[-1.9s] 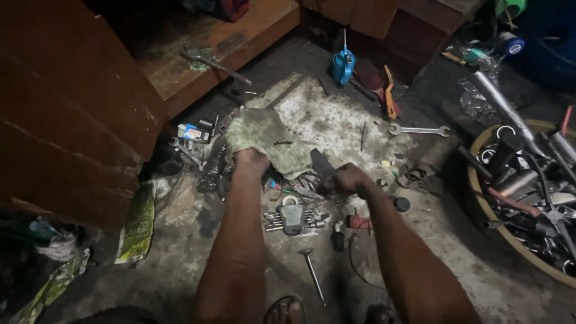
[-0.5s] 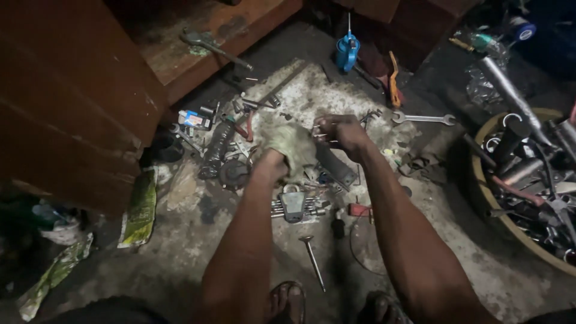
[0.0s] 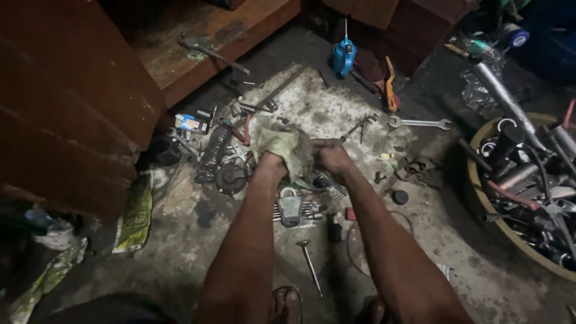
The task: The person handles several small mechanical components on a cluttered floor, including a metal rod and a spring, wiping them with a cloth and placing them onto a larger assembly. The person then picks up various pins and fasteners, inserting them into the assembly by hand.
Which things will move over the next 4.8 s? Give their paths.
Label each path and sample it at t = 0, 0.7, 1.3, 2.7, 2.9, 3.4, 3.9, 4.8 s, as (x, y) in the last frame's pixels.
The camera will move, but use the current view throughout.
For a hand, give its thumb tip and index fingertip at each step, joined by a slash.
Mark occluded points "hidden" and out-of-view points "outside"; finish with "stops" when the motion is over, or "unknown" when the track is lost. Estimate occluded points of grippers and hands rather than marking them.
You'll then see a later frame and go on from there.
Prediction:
pale green cloth rag: (284, 147) (282, 144) (286, 143) (294, 127) (296, 128) (282, 134) (283, 141) (290, 147)
small thin hex key: hidden hidden hidden (358, 176) (358, 176) (358, 176) (358, 176) (355, 138)
left hand: (288, 133)/(292, 132) (288, 133)/(290, 131) (289, 138)/(292, 131) (292, 107)/(303, 104) (293, 106)/(305, 103) (275, 111)/(287, 110) (274, 121)/(285, 121) (295, 131)/(302, 130)
right hand: (313, 153)/(309, 146) (314, 154)/(307, 147) (311, 136)/(312, 132) (459, 117)/(459, 107) (440, 100)/(438, 95) (361, 165)/(363, 160) (355, 188)/(368, 188) (346, 145)/(352, 133)

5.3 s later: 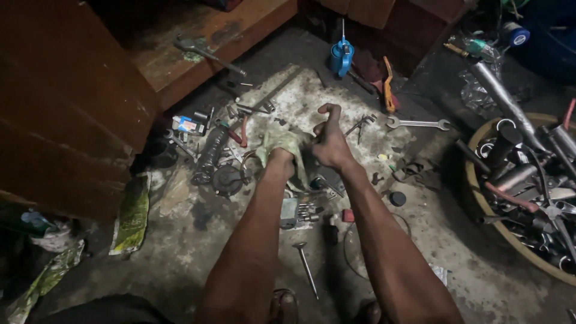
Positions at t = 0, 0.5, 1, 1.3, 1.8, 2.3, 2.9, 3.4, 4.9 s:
small thin hex key: (317, 137) (335, 131) (304, 131) (307, 135) (308, 133) (309, 130) (314, 142) hidden hidden
left hand: (293, 132)/(294, 128) (284, 126)/(291, 124) (287, 120)/(297, 120) (279, 120)/(288, 119) (294, 128)/(298, 125) (299, 120)/(303, 117) (290, 126)/(298, 128) (277, 109)/(290, 111) (270, 122)/(281, 122)
right hand: (310, 143)/(321, 110) (327, 143)/(341, 103) (303, 145)/(313, 121) (320, 141)/(330, 127) (311, 126)/(308, 130) (309, 132)/(308, 131) (321, 146)/(316, 146) (433, 98)/(434, 95) (334, 188)/(339, 187)

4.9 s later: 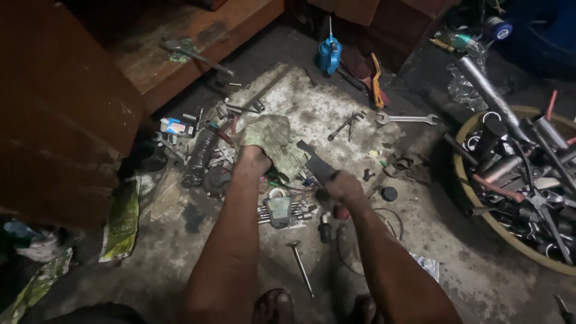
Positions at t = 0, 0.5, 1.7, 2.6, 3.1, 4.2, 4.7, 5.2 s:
pale green cloth rag: (273, 141) (281, 138) (274, 129) (279, 128) (288, 150) (281, 137) stops
long L-shaped hex key: hidden (318, 105) (280, 102) (315, 113) (334, 119) (351, 112) hidden hidden
left hand: (260, 119)/(271, 119) (275, 116)/(287, 118) (280, 112)/(289, 114) (286, 113)/(294, 112) (294, 140)/(294, 139) (276, 108)/(282, 113) (274, 105)/(278, 107) (269, 106)/(274, 109)
right hand: (326, 183)/(332, 182) (333, 125)/(331, 117) (291, 130)/(295, 122) (311, 118)/(307, 118) (343, 102)/(334, 109) (338, 100)/(343, 101) (483, 100)/(472, 96) (332, 166)/(326, 156)

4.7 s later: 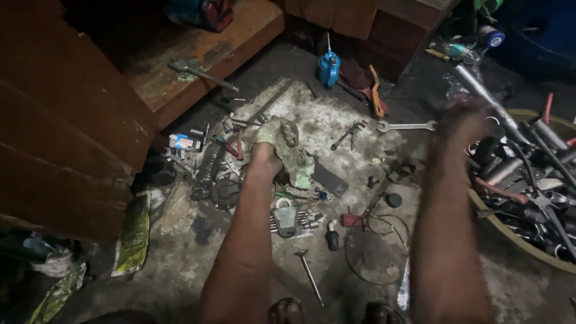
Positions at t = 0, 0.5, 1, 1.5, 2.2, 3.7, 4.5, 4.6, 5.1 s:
pale green cloth rag: (286, 147) (283, 150) (281, 149) (293, 157) (300, 161) (290, 154) (282, 156) (283, 156) (287, 150)
small chrome socket: (312, 225) (312, 225) (306, 185) (301, 146) (306, 153) hidden (295, 131) (300, 136) (358, 136)
left hand: (278, 119)/(282, 121) (273, 121)/(278, 123) (273, 124)/(277, 126) (281, 128)/(303, 135) (280, 130)/(293, 133) (285, 128)/(292, 128) (284, 150)/(286, 153) (284, 152)/(286, 154) (283, 127)/(289, 128)
right hand: (481, 106)/(469, 102) (338, 175)/(331, 166) (315, 226)/(317, 215) (331, 131)/(326, 131) (320, 132)/(319, 139) (304, 137)/(303, 134) (309, 137)/(308, 122) (301, 139)/(300, 125) (373, 112)/(366, 111)

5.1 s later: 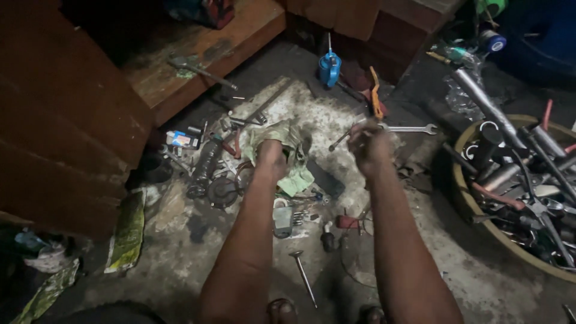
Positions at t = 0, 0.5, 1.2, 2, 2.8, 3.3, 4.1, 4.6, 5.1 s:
small chrome socket: (355, 140) (376, 139) hidden hidden hidden hidden hidden hidden hidden
thin steel rod: hidden (351, 139) (351, 139) hidden (297, 165) (294, 138) (348, 123) (317, 134) hidden
left hand: (280, 129)/(286, 129) (279, 123)/(286, 123) (284, 124)/(287, 125) (294, 142)/(301, 146) (269, 131)/(276, 127) (295, 135)/(301, 142) (285, 148)/(288, 149) (299, 140)/(299, 139) (279, 136)/(282, 134)
right hand: (370, 116)/(363, 115) (382, 116)/(381, 109) (354, 148)/(365, 144) (324, 144)/(324, 149) (303, 167)/(305, 164) (305, 152)/(300, 152) (350, 117)/(346, 120) (309, 147)/(307, 143) (535, 119)/(508, 111)

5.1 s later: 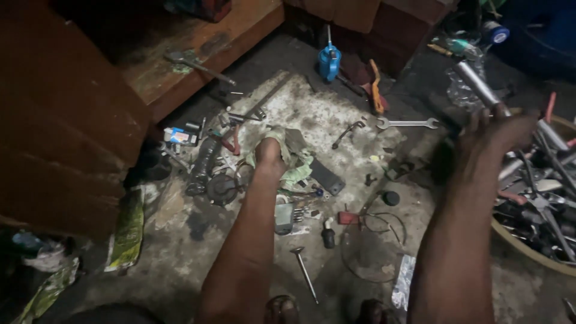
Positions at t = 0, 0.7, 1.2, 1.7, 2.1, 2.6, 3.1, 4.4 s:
pale green cloth rag: (288, 153) (277, 156) (272, 153) (278, 152) (288, 138) (277, 133) (278, 131) (275, 151)
silver open-ended wrench: (408, 123) (408, 123) (408, 123) (408, 123) (408, 123) (408, 123) hidden (413, 92)
left hand: (275, 131)/(278, 129) (262, 128)/(267, 127) (256, 128)/(264, 126) (268, 126)/(276, 127) (281, 112)/(293, 113) (266, 109)/(279, 111) (268, 106)/(283, 106) (262, 120)/(273, 119)
right hand: (530, 115)/(504, 107) (339, 260)/(338, 254) (345, 233)/(343, 228) (367, 206)/(363, 202) (396, 149)/(393, 147) (368, 126)/(371, 122) (379, 105)/(382, 103) (424, 59)/(423, 61)

